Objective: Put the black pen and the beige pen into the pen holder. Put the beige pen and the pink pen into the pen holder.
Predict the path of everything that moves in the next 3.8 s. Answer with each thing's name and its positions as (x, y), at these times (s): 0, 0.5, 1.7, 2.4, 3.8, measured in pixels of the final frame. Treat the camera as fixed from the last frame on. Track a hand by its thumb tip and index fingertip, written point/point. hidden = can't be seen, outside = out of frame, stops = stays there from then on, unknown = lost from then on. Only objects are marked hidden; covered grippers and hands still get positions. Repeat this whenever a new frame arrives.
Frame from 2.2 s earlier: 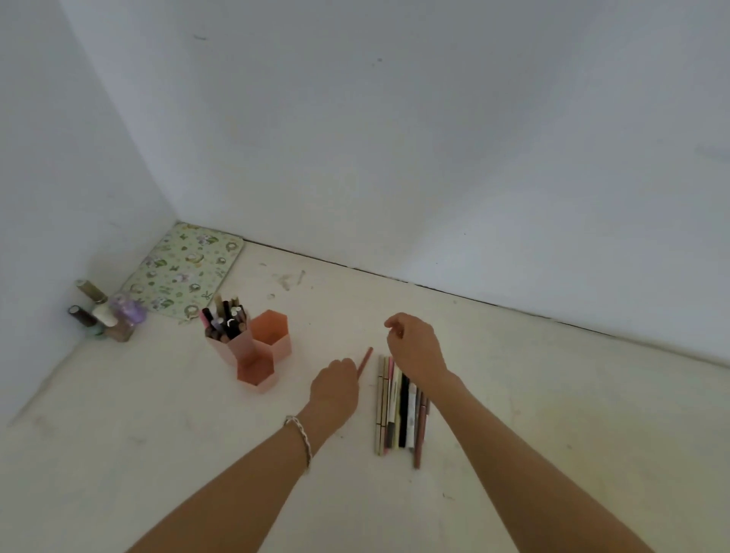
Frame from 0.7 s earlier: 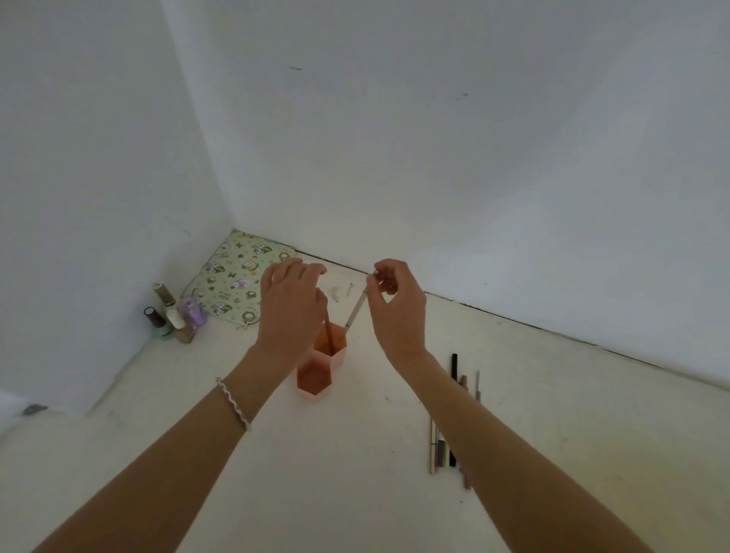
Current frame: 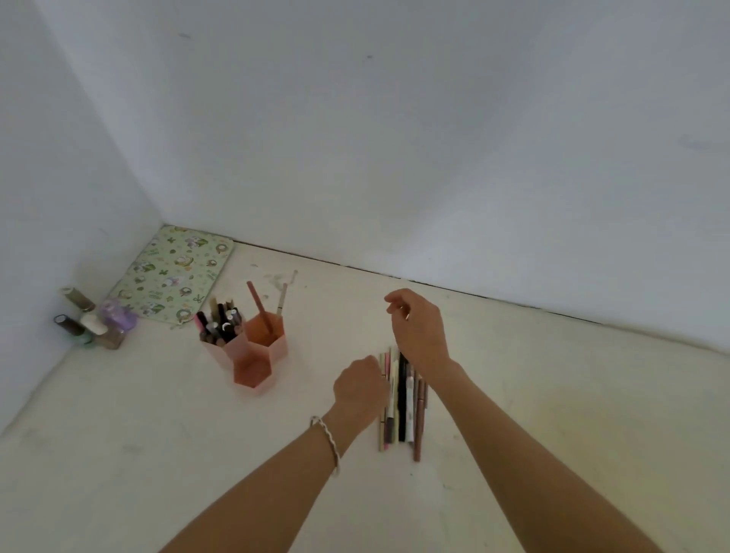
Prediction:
pen with black cap: (389, 420) (363, 360) hidden (259, 319) (259, 319)
beige pen: (396, 405) (396, 405) (330, 284) (273, 305) (273, 305)
beige pen with dark bands: (381, 425) (381, 425) (381, 425) (381, 425) (334, 330)
pink pen: (387, 382) (387, 382) (387, 382) (387, 382) (377, 412)
left hand: (373, 378)/(374, 374) (366, 336)/(360, 320) (267, 268)/(253, 250) (338, 331)/(337, 326) (335, 328)/(305, 269)
right hand: (402, 310)/(384, 302) (410, 326)/(399, 328) (353, 249)/(351, 256) (382, 289)/(375, 277) (382, 352)/(382, 357)

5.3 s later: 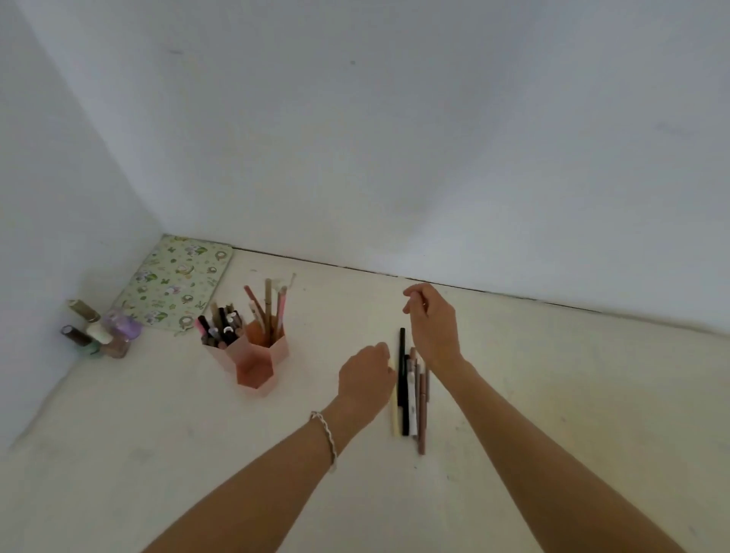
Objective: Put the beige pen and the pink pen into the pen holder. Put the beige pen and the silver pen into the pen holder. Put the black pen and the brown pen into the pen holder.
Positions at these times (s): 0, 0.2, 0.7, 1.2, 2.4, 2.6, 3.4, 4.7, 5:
pale yellow-beige pen: (395, 405) (397, 419) (365, 343) (327, 254) (254, 339) (254, 339) (254, 339) hidden hidden
thin silver pen: (428, 384) (428, 384) (428, 384) (445, 347) (308, 319) (285, 314) (285, 314) (285, 314) hidden
black pen: (401, 366) (401, 366) (401, 366) (401, 366) (401, 366) (401, 366) (401, 343) (261, 311) (269, 322)
brown pen: (422, 415) (422, 415) (422, 415) (422, 415) (422, 415) (422, 415) (456, 427) (317, 312) (288, 308)
left hand: (384, 365)/(386, 357) (390, 374)/(392, 363) (385, 350)/(381, 325) (333, 268)/(328, 231) (315, 308)/(324, 295) (379, 365)/(385, 354) (398, 346)/(394, 354) (263, 295)/(254, 277) (239, 271)/(239, 253)
right hand: (418, 298)/(404, 297) (434, 310)/(423, 307) (439, 339)/(439, 344) (442, 313)/(449, 318) (362, 302)/(355, 290) (418, 320)/(407, 316) (467, 376)/(465, 374) (331, 288)/(333, 266) (303, 296)/(303, 281)

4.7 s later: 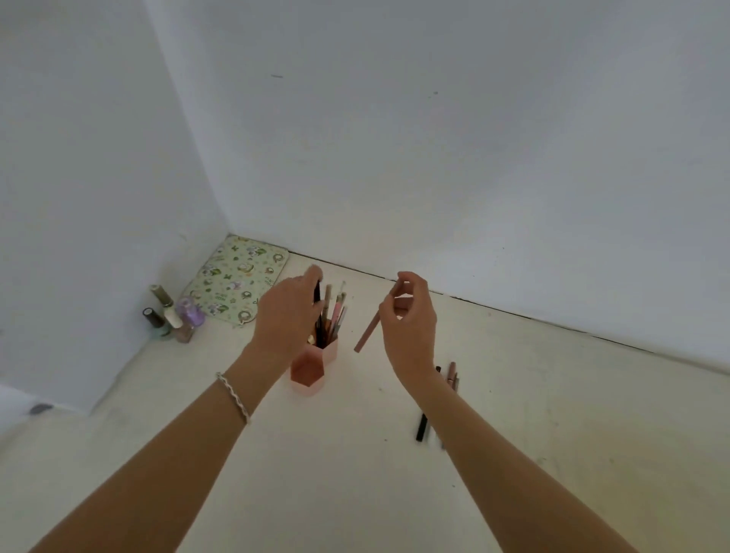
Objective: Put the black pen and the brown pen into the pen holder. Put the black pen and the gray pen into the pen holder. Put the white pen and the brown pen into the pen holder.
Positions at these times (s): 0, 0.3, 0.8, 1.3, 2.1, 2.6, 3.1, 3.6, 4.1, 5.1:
brown pen: (376, 319) (349, 313) hidden hidden hidden hidden hidden hidden hidden hidden
black pen: (424, 422) (424, 422) (424, 422) (435, 406) (367, 286) (319, 330) hidden hidden hidden hidden
gray pen: (455, 387) (455, 387) (455, 387) (455, 387) (480, 357) (381, 305) hidden hidden hidden hidden
white pen with print: (451, 415) (451, 415) (451, 415) (451, 415) (451, 415) (451, 415) (451, 415) (452, 371) (453, 322) hidden
brown pen with silver band: (451, 375) (451, 375) (451, 375) (451, 375) (451, 375) (451, 375) (451, 375) (451, 375) (455, 404) (364, 303)
left hand: (323, 299)/(317, 281) (307, 274)/(307, 258) (407, 350)/(412, 340) (444, 388)/(428, 380) (362, 266)/(360, 238) (321, 299)/(314, 286) (338, 291)/(345, 275) (440, 398)/(435, 383) (444, 332)/(444, 290) (300, 287)/(301, 286)
right hand: (389, 299)/(395, 278) (363, 303)/(365, 289) (466, 340)/(461, 315) (510, 362)/(499, 347) (481, 340)/(488, 322) (395, 291)/(404, 274) (388, 328)/(379, 306) (503, 357)/(496, 337) (462, 374)/(466, 356) (368, 301)/(383, 272)

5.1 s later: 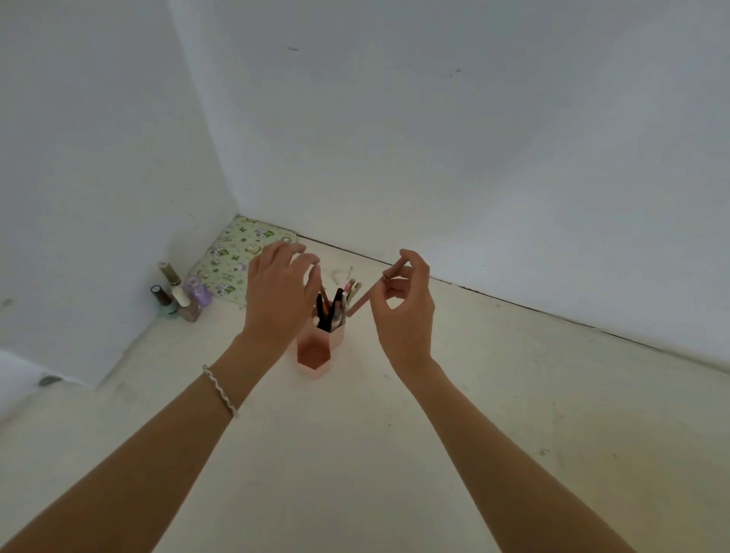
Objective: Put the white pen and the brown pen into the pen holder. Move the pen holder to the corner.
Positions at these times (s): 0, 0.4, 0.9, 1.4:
pink hexagonal pen holder: (316, 344) (316, 344) (312, 329) (311, 270)
slim reddish-brown pen: (324, 294) (324, 294) (322, 285) (320, 233)
left hand: (310, 269)/(310, 268) (290, 268)/(294, 256) (308, 314)/(290, 293) (306, 251)/(295, 240)
right hand: (379, 285)/(396, 256) (336, 313)/(331, 298) (301, 362)/(334, 309) (302, 293)/(329, 261)

